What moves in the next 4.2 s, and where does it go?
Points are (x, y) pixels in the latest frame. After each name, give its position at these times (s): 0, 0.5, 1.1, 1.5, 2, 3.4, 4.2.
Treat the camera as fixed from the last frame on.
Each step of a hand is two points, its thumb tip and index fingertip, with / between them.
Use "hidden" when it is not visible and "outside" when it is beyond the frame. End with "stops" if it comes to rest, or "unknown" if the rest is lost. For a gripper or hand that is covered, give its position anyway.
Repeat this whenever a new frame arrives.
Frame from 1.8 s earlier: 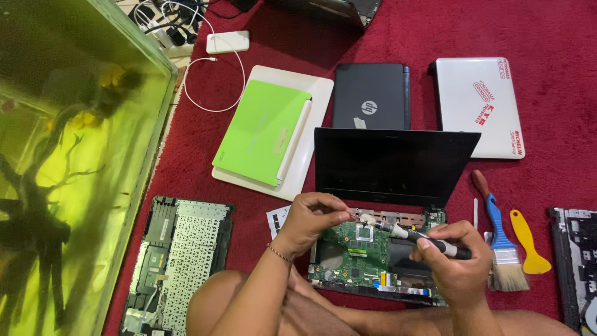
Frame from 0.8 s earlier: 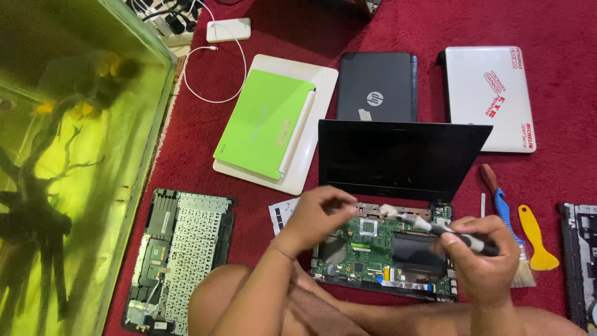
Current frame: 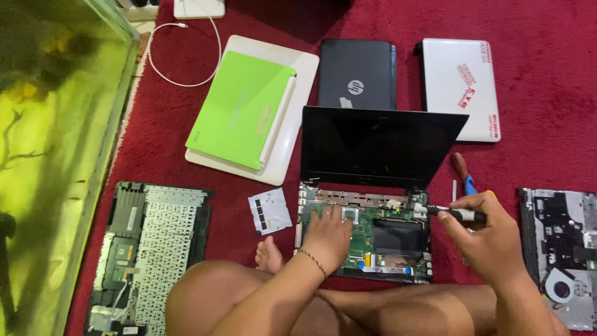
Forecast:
black and silver precision screwdriver: (444, 212) (406, 211) (400, 211) (397, 211) (388, 211) (374, 207) (376, 203)
left hand: (339, 246)/(348, 222) (358, 257)/(362, 229) (360, 253)/(364, 228) (360, 258)/(363, 228) (357, 272)/(364, 231) (359, 263)/(361, 234) (319, 222)/(313, 219)
right hand: (444, 213)/(455, 208) (400, 215)/(409, 208) (395, 213)/(405, 207) (394, 213)/(403, 207) (385, 221)/(392, 209) (368, 211)/(379, 190) (379, 201)/(396, 199)

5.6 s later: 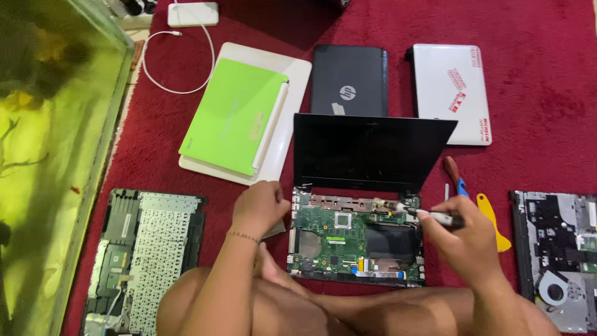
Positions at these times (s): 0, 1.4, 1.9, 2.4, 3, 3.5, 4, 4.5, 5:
black and silver precision screwdriver: (422, 214) (423, 223) (444, 224) (454, 220) (425, 220) (420, 220) (426, 217) stops
left hand: (281, 203)/(281, 208) (361, 214)/(354, 207) (366, 215)/(367, 205) (372, 218)/(374, 215) (381, 259)/(378, 221) (375, 251)/(378, 221) (387, 250)/(390, 224) (400, 256)/(390, 215) (397, 257)/(390, 215)
right hand: (423, 215)/(435, 216) (426, 224)/(443, 224) (448, 229)/(468, 227) (452, 219)/(467, 220) (423, 223)/(436, 222) (420, 224)/(434, 223) (424, 219)/(436, 219) stops

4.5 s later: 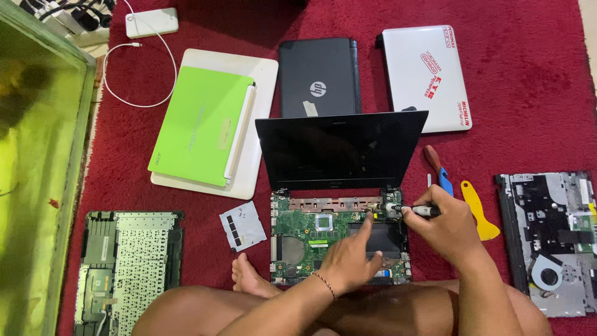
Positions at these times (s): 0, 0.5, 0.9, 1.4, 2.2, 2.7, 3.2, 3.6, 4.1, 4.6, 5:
black and silver precision screwdriver: (409, 211) (408, 210) (397, 214) (394, 211) (409, 202) (417, 201) (403, 211) (400, 210) (408, 209) stops
left hand: (382, 254)/(370, 212) (379, 256)/(369, 212) (378, 258)/(366, 218) (376, 259)/(365, 214) (367, 231)/(368, 207) (345, 215)/(353, 208) (344, 224)/(349, 225) (348, 224)/(351, 224) (350, 215)/(354, 210) stops
right hand: (407, 211)/(421, 210) (406, 210)/(419, 209) (397, 216)/(407, 213) (393, 213)/(405, 210) (407, 203)/(421, 203) (417, 201)/(430, 202) (406, 214)/(412, 206) (402, 214)/(409, 207) (410, 210)/(415, 202) stops

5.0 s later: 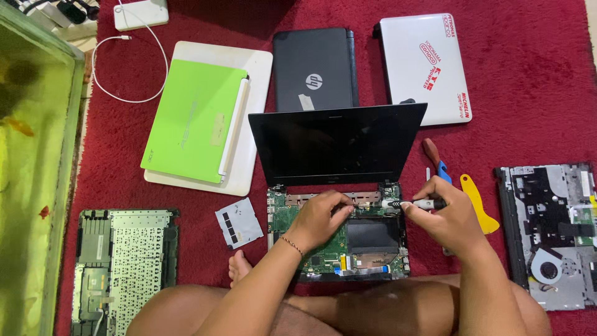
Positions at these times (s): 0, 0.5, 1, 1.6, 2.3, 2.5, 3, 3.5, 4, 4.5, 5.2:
black and silver precision screwdriver: (408, 204) (409, 202) (403, 204) (397, 206) (401, 203) (400, 203) (398, 207) (394, 204) (397, 206) (402, 203) (401, 203)
right hand: (408, 208)/(416, 199) (410, 206)/(418, 199) (405, 207)/(412, 199) (399, 211)/(407, 203) (404, 207)/(411, 200) (403, 207)/(410, 200) (400, 211)/(408, 203) (396, 210)/(405, 202) (398, 211)/(406, 202) (407, 208)/(412, 200) (403, 208)/(409, 200)

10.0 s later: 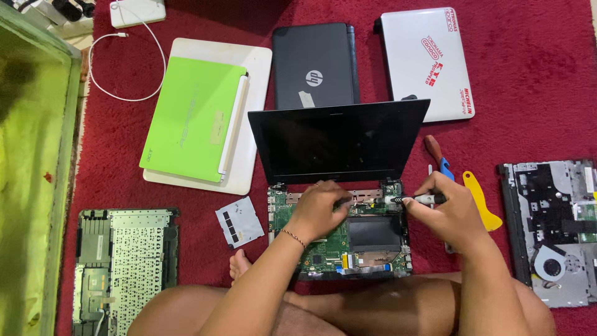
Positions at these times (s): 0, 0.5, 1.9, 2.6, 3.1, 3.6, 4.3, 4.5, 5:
black and silver precision screwdriver: (409, 200) (409, 198) (413, 199) (409, 201) (399, 203) (391, 208) (378, 205) (369, 204) (365, 201)
left hand: (348, 207)/(350, 199) (352, 212)/(351, 206) (352, 212)/(359, 198) (355, 210)/(360, 199) (352, 208)/(361, 203) (355, 210)/(364, 202) (349, 209)/(354, 201) (350, 214)/(355, 204) (341, 204)/(355, 174)
right hand: (410, 204)/(417, 196) (411, 200)/(417, 192) (417, 203)/(422, 194) (412, 205)/(417, 197) (398, 210)/(406, 200) (390, 212)/(399, 205) (377, 207)/(391, 198) (376, 198)/(390, 196) (363, 207)/(376, 184)

